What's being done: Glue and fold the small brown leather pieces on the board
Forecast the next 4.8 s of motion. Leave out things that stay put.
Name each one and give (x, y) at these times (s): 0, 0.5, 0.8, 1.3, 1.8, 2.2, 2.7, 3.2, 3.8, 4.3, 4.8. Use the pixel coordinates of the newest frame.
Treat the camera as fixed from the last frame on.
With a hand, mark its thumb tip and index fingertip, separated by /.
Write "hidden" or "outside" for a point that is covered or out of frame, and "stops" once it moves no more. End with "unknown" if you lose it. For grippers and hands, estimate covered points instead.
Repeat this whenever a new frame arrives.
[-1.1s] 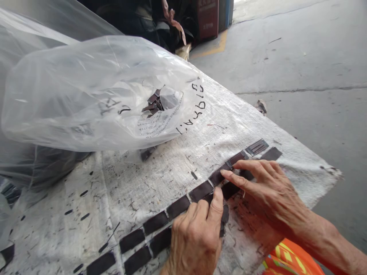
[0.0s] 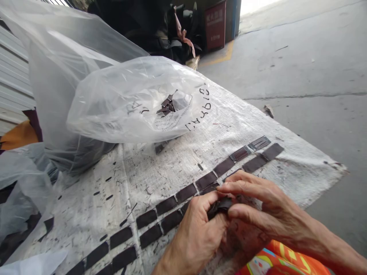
bunch of small brown leather pieces: (218, 208) (227, 218) (235, 216) (230, 217) (236, 220) (236, 222) (233, 213) (251, 195) (248, 195) stops
small brown leather rectangle: hidden hidden hidden (242, 192) (247, 197) (247, 203) (261, 164) (241, 152) (238, 154) stops
left hand: (235, 212)/(234, 204) (249, 212)/(248, 226) (262, 212)/(255, 232) (249, 197)/(252, 207) (258, 205)/(259, 208) (264, 214)/(260, 229) (246, 212)/(253, 217) (231, 185)/(242, 162) (224, 197)/(238, 163) (226, 196)/(235, 163) (227, 194)/(234, 162)
right hand: (230, 201)/(220, 196) (240, 195)/(250, 210) (249, 197)/(260, 212) unknown

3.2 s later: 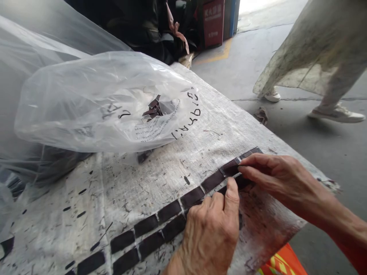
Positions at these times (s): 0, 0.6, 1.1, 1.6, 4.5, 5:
bunch of small brown leather pieces: (240, 222) (238, 216) (237, 214) (236, 213) hidden (217, 223)
left hand: (218, 207)/(232, 179) (211, 218)/(229, 176) (214, 215)/(225, 176) (215, 212)/(224, 174) unknown

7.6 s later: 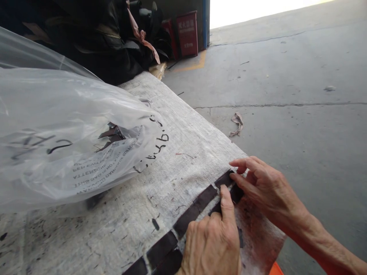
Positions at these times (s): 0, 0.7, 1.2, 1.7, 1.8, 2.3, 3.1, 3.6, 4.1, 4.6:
bunch of small brown leather pieces: (240, 237) (240, 237) (241, 237) (239, 235) (239, 235) (238, 235) (237, 235) (203, 227) (196, 273) (221, 231)
left hand: (223, 230)/(224, 187) (223, 236)/(225, 187) (222, 235)/(226, 188) (222, 233)/(227, 187) (222, 234)/(225, 187) (220, 240)/(224, 186) (220, 241)/(222, 188) (206, 223)/(212, 191) (189, 264)/(199, 217) (206, 228)/(216, 190)
right hand: (236, 172)/(230, 167) (236, 171)/(234, 175) (233, 170)/(235, 177) (233, 170)/(234, 177) (233, 170)/(233, 176) (259, 179)/(247, 176) (252, 176)/(237, 167) (229, 221)/(224, 181) (256, 216)/(244, 193) (244, 219)/(235, 203)

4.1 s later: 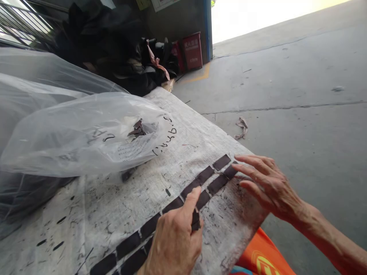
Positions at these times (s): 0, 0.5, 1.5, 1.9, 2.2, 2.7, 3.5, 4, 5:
bunch of small brown leather pieces: (196, 220) (216, 198) (187, 222) (204, 213) (204, 212) (205, 217) stops
left hand: (191, 214)/(199, 188) (204, 196)/(213, 171) (178, 216)/(189, 189) (186, 215)/(201, 182) (186, 218)/(201, 183) (187, 215)/(204, 189) (185, 216)/(203, 187) (189, 212)/(203, 188) (186, 218)/(203, 187)
right hand: (239, 184)/(231, 168) (235, 192)/(227, 179) (222, 191)/(214, 172) (218, 195)/(211, 174) (217, 192)/(212, 174) (203, 180)/(201, 181) (197, 178)/(206, 182) (202, 178)/(206, 183) (201, 175)/(200, 179)

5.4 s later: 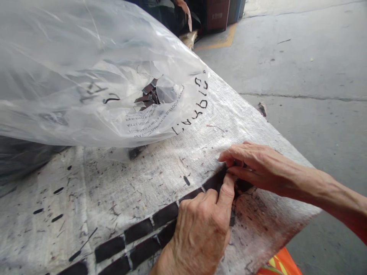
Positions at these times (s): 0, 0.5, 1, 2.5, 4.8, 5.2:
bunch of small brown leather pieces: (232, 217) (233, 216) (232, 217) (229, 201) hidden (205, 183)
left hand: (207, 217)/(230, 176) (207, 213)/(228, 176) (207, 213)/(228, 178) (206, 204)/(220, 170) unknown
right hand: (231, 165)/(222, 166) (230, 161)/(221, 158) (254, 189)/(235, 180) (241, 186)/(242, 162) (236, 194)/(231, 168) (231, 217)/(229, 170)

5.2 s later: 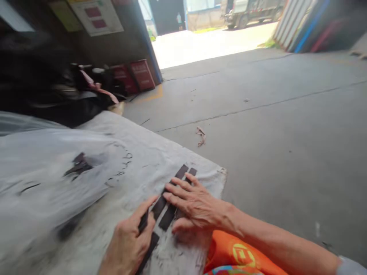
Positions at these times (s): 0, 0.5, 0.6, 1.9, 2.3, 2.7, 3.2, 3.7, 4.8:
bunch of small brown leather pieces: (143, 222) outside outside hidden hidden hidden hidden hidden hidden
left hand: (159, 208)/(167, 193) outside outside unknown
right hand: (169, 236)/(162, 198) (180, 210)/(174, 178) (181, 209)/(175, 177) (188, 226)/(178, 190) (180, 213)/(171, 187) (185, 189)/(179, 184) (185, 180)/(180, 181) (173, 179)/(175, 185) (173, 183)/(175, 187)

